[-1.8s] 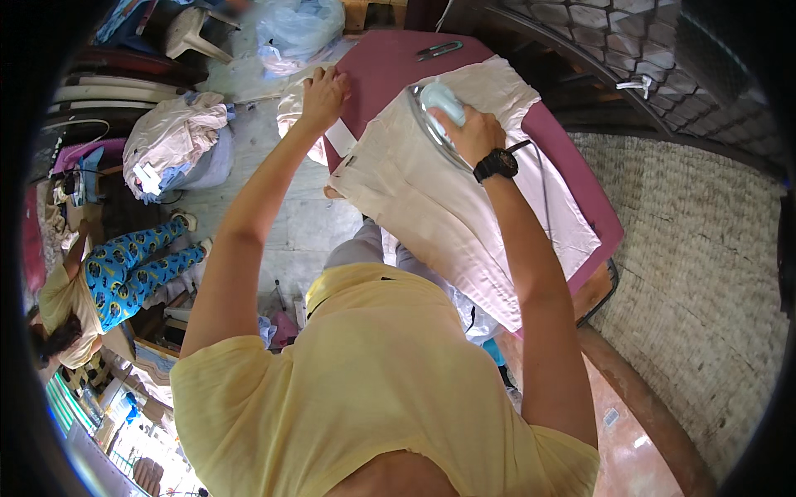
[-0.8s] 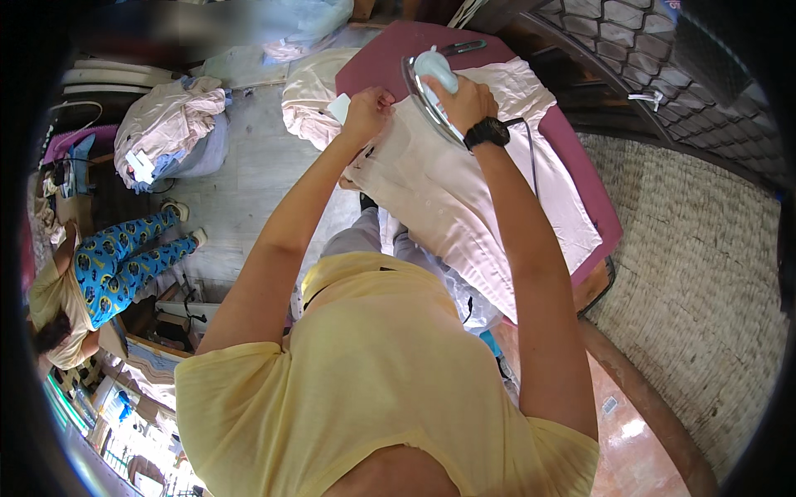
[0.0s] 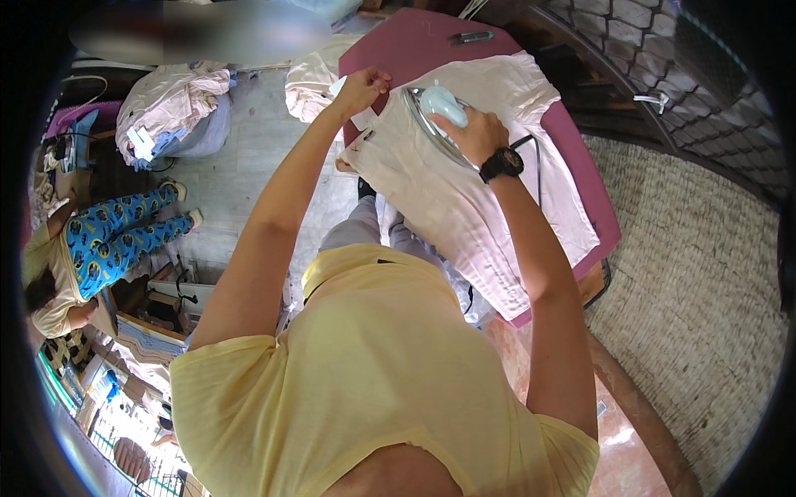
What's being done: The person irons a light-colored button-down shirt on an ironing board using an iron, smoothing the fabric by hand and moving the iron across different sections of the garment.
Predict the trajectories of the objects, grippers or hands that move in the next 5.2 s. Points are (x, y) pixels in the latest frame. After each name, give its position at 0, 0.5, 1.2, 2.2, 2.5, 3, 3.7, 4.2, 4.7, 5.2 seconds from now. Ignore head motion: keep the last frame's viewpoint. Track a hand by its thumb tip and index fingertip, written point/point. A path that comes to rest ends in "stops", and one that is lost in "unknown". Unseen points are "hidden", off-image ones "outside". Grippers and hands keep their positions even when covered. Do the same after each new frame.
light blue and white clothes iron: (446, 121) (445, 124) (429, 108) (551, 274) (514, 229) (503, 226) (534, 274) (549, 263) (541, 291) (577, 261)
pale pink button-down shirt: (465, 181) (469, 188) (469, 188) (487, 194) (483, 179) (491, 183) (510, 212) (510, 212) (502, 208) (489, 196)
left hand: (384, 82)/(385, 78) (409, 141)/(396, 141) (396, 148)/(387, 151) (411, 119)/(415, 99) (394, 115)/(402, 96) (387, 104)/(401, 87) (477, 180)/(496, 172) (546, 187)/(558, 180) (586, 230)/(588, 223) (577, 191)/(582, 182)
right hand: (429, 119)/(459, 119) (441, 134)/(461, 116) (413, 113)/(434, 93) (556, 277)/(560, 279) (514, 232)/(520, 239) (503, 228)/(501, 226) (543, 275)/(537, 274) (558, 270)/(555, 273) (542, 290)/(537, 302) (577, 260)/(583, 265)

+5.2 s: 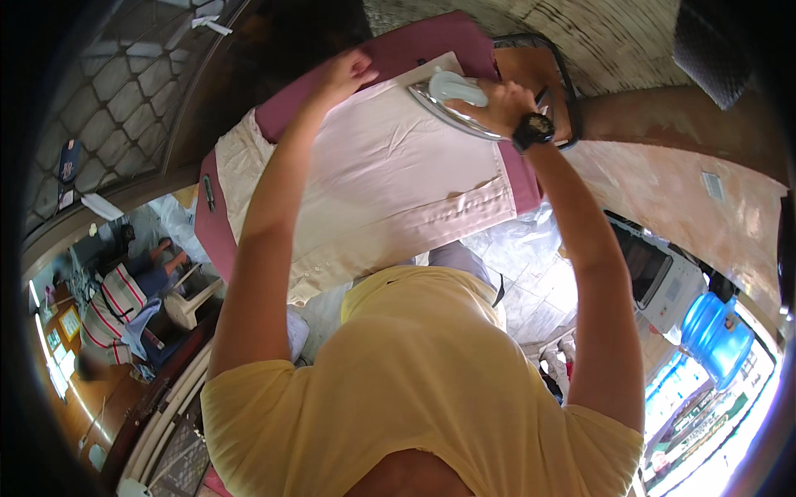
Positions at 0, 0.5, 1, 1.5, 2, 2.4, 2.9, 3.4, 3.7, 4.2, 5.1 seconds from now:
light blue and white clothes iron: (461, 101) (366, 106) (321, 124) (373, 114) (303, 198) (424, 126) (402, 164) (411, 147) (397, 160) (299, 180) (296, 210)
pale pink button-down shirt: (367, 178) (367, 178) (348, 196) (355, 191) (361, 198) (357, 181) (355, 178) (360, 179) (354, 179) (354, 186) (355, 202)
left hand: (376, 75)/(368, 64) (279, 138)/(273, 138) (255, 143)/(251, 137) (241, 206)/(225, 209) (241, 210)/(231, 213) (244, 208)/(232, 210) (243, 209)/(231, 209) (244, 209)/(233, 213) (244, 211)/(233, 214) (247, 208)/(236, 212) (255, 233)/(244, 234)
right hand: (452, 105)/(478, 85) (360, 84)/(376, 91) (304, 104)/(333, 110) (370, 97)/(385, 98) (283, 192)/(302, 189) (423, 108)/(432, 112) (405, 155)/(417, 154) (394, 141)/(425, 117) (385, 168)/(402, 131) (284, 201)/(301, 161) (282, 229)/(300, 193)

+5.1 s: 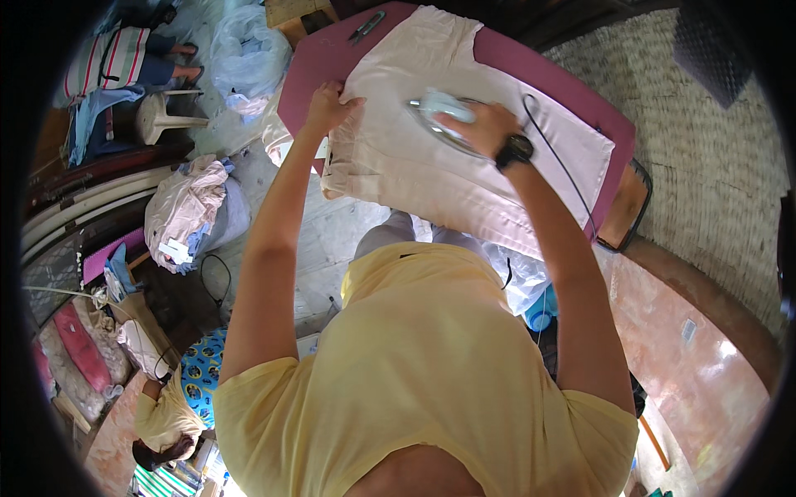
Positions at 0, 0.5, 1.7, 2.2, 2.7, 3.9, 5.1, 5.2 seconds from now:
light blue and white clothes iron: (455, 121) (511, 165) (464, 136) (539, 188) (594, 194) (598, 179) (494, 95) (481, 100)
pale pink button-down shirt: (448, 157) (446, 139) (440, 160) (452, 145) (452, 145) (452, 145) (452, 145) (440, 145)
left hand: (354, 96)/(341, 87) (352, 82)/(337, 90) (343, 84)/(326, 89) (465, 129)/(479, 115) (501, 142)/(517, 122) (535, 157)/(549, 139) (348, 73)/(340, 64) (340, 94)/(329, 85)
right hand: (437, 122)/(462, 113) (506, 176)/(524, 161) (469, 126)/(470, 140) (552, 192)/(553, 197) (605, 184)/(604, 197) (609, 164)/(611, 183) (507, 75)/(509, 96) (494, 74)/(496, 96)

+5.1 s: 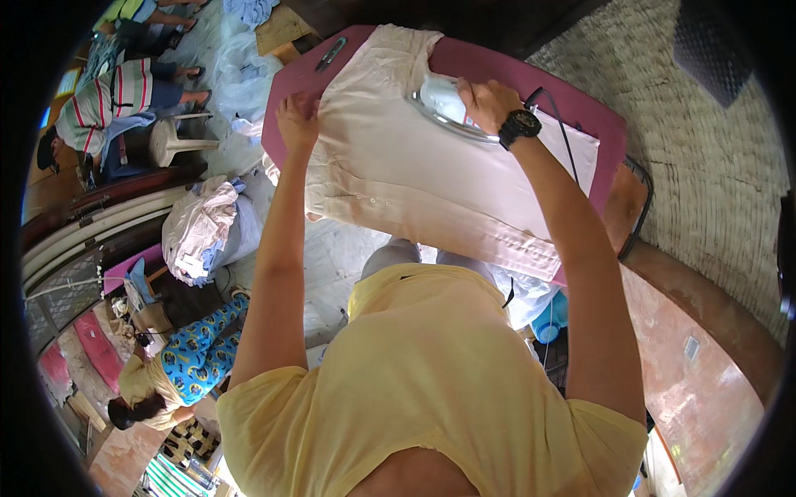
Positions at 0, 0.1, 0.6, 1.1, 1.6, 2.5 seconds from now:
light blue and white clothes iron: (455, 107) (442, 114) (447, 116) (441, 172) (615, 254) (629, 218)
pale pink button-down shirt: (428, 158) (424, 161) (441, 161) (455, 157) (507, 185) (507, 185)
left hand: (317, 103)/(309, 95) (316, 122)/(305, 115) (325, 124)/(320, 112) (325, 118)/(320, 110) (367, 114)/(365, 101) (536, 286)/(539, 276)
right hand: (461, 84)/(471, 106) (446, 86)/(458, 107) (455, 109)/(463, 116) (444, 175)/(447, 173) (640, 239)/(634, 250) (574, 141)/(585, 124)

